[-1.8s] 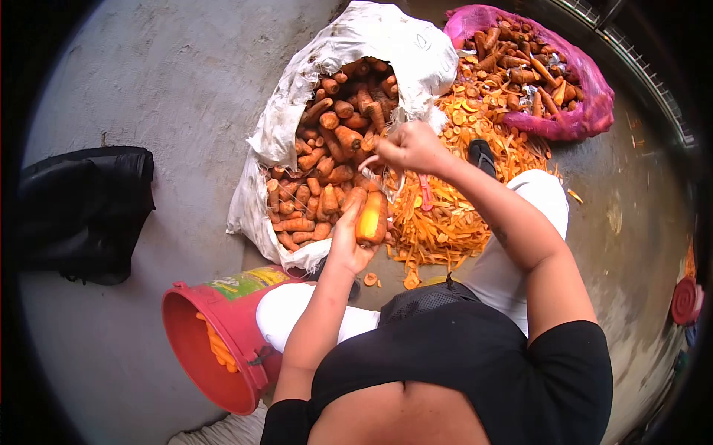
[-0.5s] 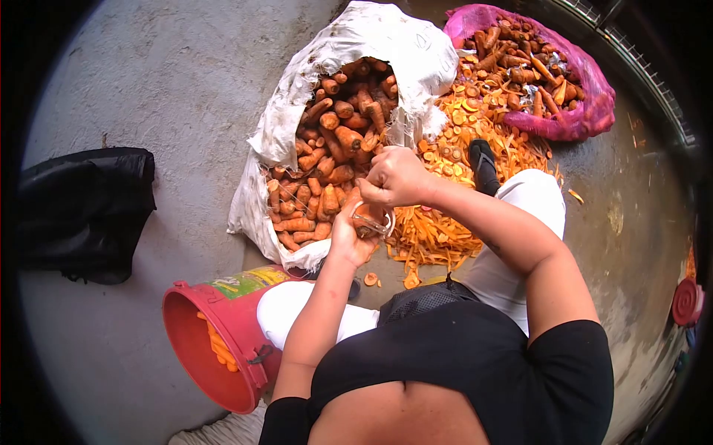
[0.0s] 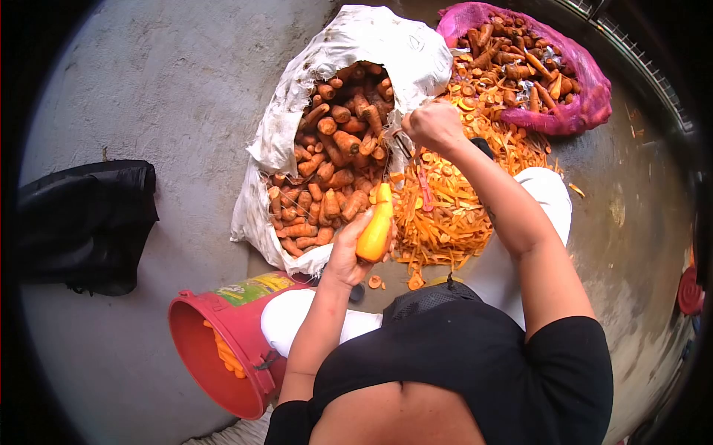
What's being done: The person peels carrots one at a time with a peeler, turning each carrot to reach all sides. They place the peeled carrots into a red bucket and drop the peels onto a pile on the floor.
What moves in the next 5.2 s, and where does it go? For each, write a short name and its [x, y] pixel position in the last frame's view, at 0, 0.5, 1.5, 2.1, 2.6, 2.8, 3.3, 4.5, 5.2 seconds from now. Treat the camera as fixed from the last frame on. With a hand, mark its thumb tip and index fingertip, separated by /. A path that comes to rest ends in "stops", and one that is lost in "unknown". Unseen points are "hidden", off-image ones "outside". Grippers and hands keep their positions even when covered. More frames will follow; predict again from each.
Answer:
thick tapered carrot: [377, 226] [367, 221] [371, 219] [358, 214] [363, 211] [362, 212] [366, 213] [362, 212] [370, 215]
white Y-shaped peeler: [401, 144] [373, 221] [377, 208] [365, 198] [374, 160] [366, 163] [371, 197] [362, 219] [392, 140]
left hand: [366, 210]/[392, 206] [353, 200]/[370, 196] [357, 201]/[377, 199] [343, 192]/[358, 192] [350, 194]/[372, 195] [350, 196]/[370, 194] [350, 194]/[368, 192] [342, 191]/[362, 188] [356, 198]/[380, 201]
right hand: [405, 115]/[425, 132] [360, 188]/[381, 192] [364, 179]/[385, 180] [355, 168]/[375, 176] [376, 136]/[393, 147] [367, 136]/[383, 149] [364, 165]/[383, 174] [354, 185]/[375, 194] [399, 112]/[422, 125]

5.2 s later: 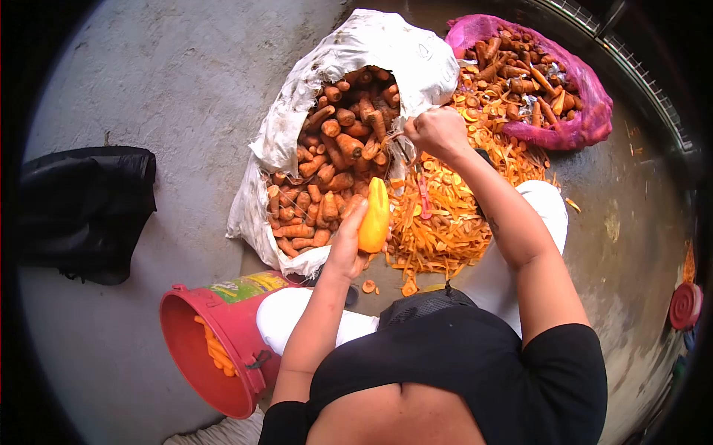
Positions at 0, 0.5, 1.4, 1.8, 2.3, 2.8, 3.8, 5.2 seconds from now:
thick tapered carrot: [374, 218] [359, 214] [359, 216] [362, 215] [343, 229] [341, 282] [334, 292] [337, 300]
white Y-shaped peeler: [399, 146] [364, 220] [366, 217] [370, 208] [355, 189] [385, 165] [328, 250] [333, 277]
left hand: [361, 201]/[384, 205] [340, 195]/[360, 193] [341, 196]/[361, 194] [348, 195]/[367, 193] [327, 213]/[351, 207] [317, 267]/[347, 259] [314, 279]/[341, 268] [317, 287]/[341, 278]
right hand: [407, 119]/[428, 133] [357, 185]/[378, 193] [359, 183]/[378, 191] [363, 172]/[381, 180] [360, 167]/[374, 182] [392, 140]/[414, 151] [316, 228]/[352, 235] [320, 259]/[345, 258]

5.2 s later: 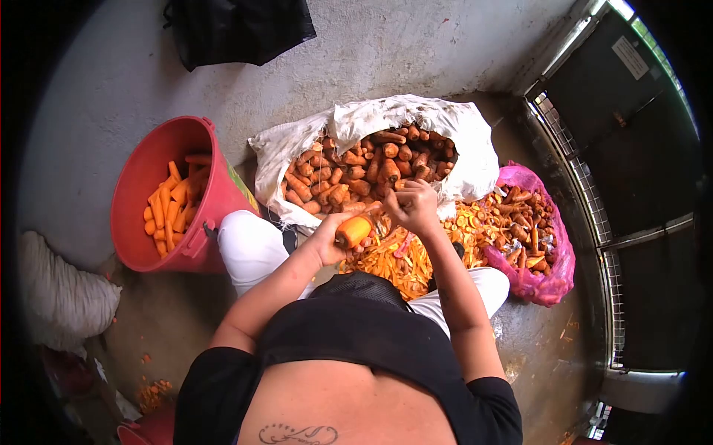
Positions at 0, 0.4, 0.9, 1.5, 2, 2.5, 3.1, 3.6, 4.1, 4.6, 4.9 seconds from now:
thick tapered carrot: [355, 229] [352, 220] [354, 229] [359, 214] [354, 203] [369, 201] [365, 204] [359, 200] [344, 205] [386, 215] [386, 234]
white Y-shaped peeler: [381, 209] [419, 176] [375, 203] [428, 217] [405, 234] [407, 232] [398, 241] [382, 232] [398, 238] [416, 206] [415, 201]
red-handled knife: [404, 244] [404, 244] [404, 244] [404, 244] [404, 244] [404, 244] [404, 244] [404, 244] [406, 236] [414, 197] [430, 181]
left hand: [355, 209]/[371, 219] [346, 200]/[364, 215] [348, 203]/[366, 213] [360, 205]/[364, 206] [348, 183]/[347, 189] [355, 176]/[364, 188] [354, 185]/[356, 193] [344, 188]/[352, 194] [331, 198]/[337, 199] [378, 208]/[382, 203] [396, 244]/[396, 228]
right hand: [389, 192]/[397, 205] [432, 161]/[434, 181] [386, 181]/[400, 195] [421, 214]/[425, 217] [397, 235]/[413, 237] [406, 239]/[411, 245] [401, 245]/[404, 250] [381, 242]/[392, 246] [397, 246]/[403, 251] [406, 208]/[399, 203] [407, 202]/[411, 187]

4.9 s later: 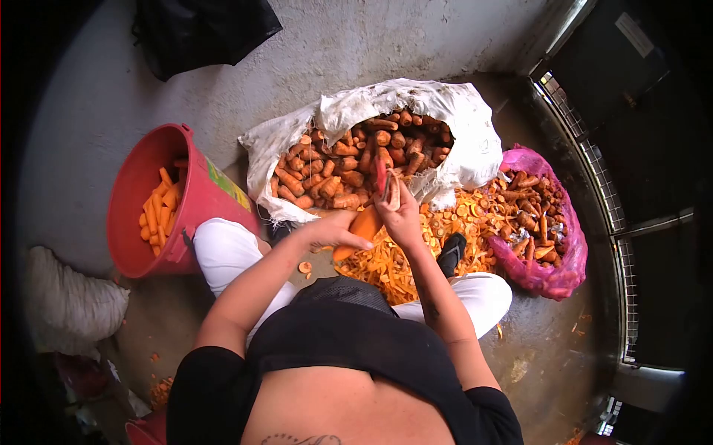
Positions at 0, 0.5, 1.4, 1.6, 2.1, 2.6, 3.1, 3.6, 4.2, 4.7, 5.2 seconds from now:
thick tapered carrot: [360, 231] [349, 204] [344, 201] [343, 201] [340, 200] [340, 200] [344, 202] [352, 202] [375, 217] [354, 209] [345, 204]
white Y-shaped peeler: [390, 194] [411, 236] [381, 243] [381, 242] [377, 238] [376, 235] [377, 233] [384, 235] [385, 236] [417, 222] [413, 217]
red-handled knife: [380, 174] [406, 220] [364, 232] [361, 231] [358, 223] [366, 220] [371, 217] [389, 219] [395, 236] [422, 214] [415, 205]
left hand: [369, 243]/[373, 224] [348, 213]/[342, 193] [337, 208]/[337, 193] [334, 210]/[335, 189] [332, 207]/[333, 185] [335, 205]/[333, 190] [335, 208]/[335, 193] [349, 209]/[345, 194] [375, 237]/[385, 215] [350, 195]/[372, 205] [355, 217]/[344, 187]
right hand: [380, 196]/[386, 179] [404, 230]/[406, 221] [374, 236]/[377, 234] [373, 236]/[375, 234] [369, 233]/[373, 236] [368, 231]/[372, 237] [370, 231]/[374, 238] [378, 230]/[378, 236] [382, 231]/[386, 235] [413, 212]/[409, 221] [412, 206]/[401, 224]

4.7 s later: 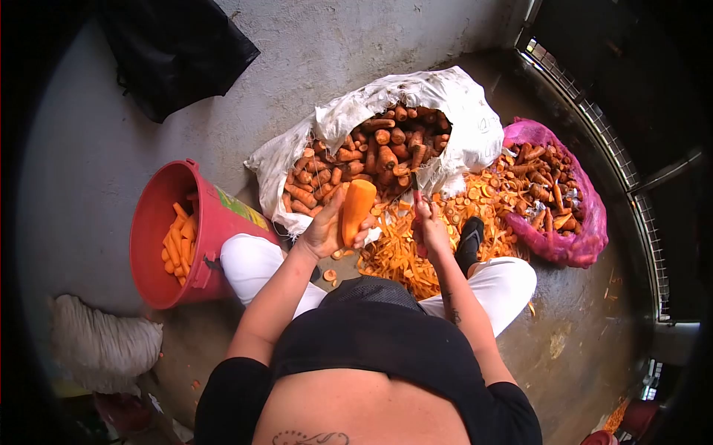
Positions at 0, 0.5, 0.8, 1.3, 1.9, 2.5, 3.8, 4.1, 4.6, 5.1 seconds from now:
thick tapered carrot: [356, 209] [351, 206] [353, 210] [331, 206] [282, 194] hidden hidden hidden hidden hidden
white Y-shaped peeler: [426, 211] [419, 207] [408, 208] [402, 198] [417, 159] [409, 160] [411, 181] [414, 184] stops
red-handled knife: [417, 201] [412, 194] [400, 194] [393, 184] [406, 146] [398, 147] [408, 175] [410, 177] [406, 174] [404, 178]
long knobbly unpeeled carrot: [356, 222] [356, 222] [356, 222] [356, 222] [356, 222] [356, 222] [356, 222] [347, 227] [344, 221] [332, 159]
left hand: [349, 196]/[374, 203] [362, 217]/[346, 190] [369, 209]/[354, 206] [313, 188]/[338, 188] [271, 182]/[284, 180] [147, 202]/[126, 199] [338, 229]/[338, 217] [338, 231]/[341, 217] [337, 228]/[346, 209] [343, 171]/[344, 158]
right hand: [419, 203]/[417, 212] [417, 197]/[410, 216] [401, 200]/[400, 220] [394, 189]/[391, 206] [408, 155]/[410, 175] [398, 157]/[406, 176] [405, 184]/[414, 183] stops

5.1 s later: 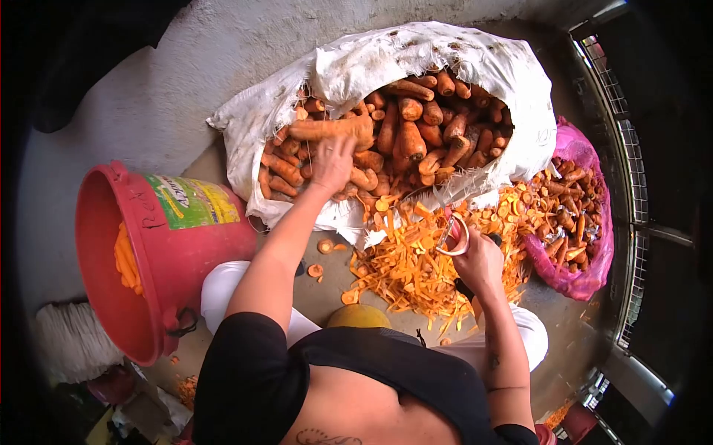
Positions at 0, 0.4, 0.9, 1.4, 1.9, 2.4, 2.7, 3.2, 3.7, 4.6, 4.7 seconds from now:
white Y-shaped peeler: [455, 238] [458, 245] [458, 250] [480, 236] [465, 295] [473, 323] [444, 350] [455, 349] [454, 334] [460, 369] [448, 385]
red-handled knife: [450, 221] [453, 226] [452, 228] [475, 218] [460, 277] [474, 306] [442, 327] [455, 327] [455, 312] [465, 344] [452, 359]
stubby unpeeled carrot: [363, 197] [363, 197] [366, 208] [432, 250] [436, 333] [408, 342] [421, 337] [436, 310] [444, 308] [448, 351] [454, 351]
left hand: [349, 159]/[353, 140] [371, 210]/[375, 198] [359, 217]/[363, 205] [431, 257]/[415, 254] [435, 320]/[431, 285] [405, 317]/[396, 296] [412, 312]/[408, 292] [422, 293]/[417, 269] [423, 288]/[424, 270] [442, 324]/[449, 308] [443, 324]/[455, 308]
right hand: [455, 238]/[463, 238] [456, 243]/[464, 242] [455, 248]/[465, 249] [467, 237]/[471, 252] [466, 280]/[449, 272] [468, 322]/[448, 308] [434, 346]/[434, 325] [448, 348]/[441, 340] [452, 332]/[443, 329] [458, 365]/[464, 349] [445, 382]/[456, 367]

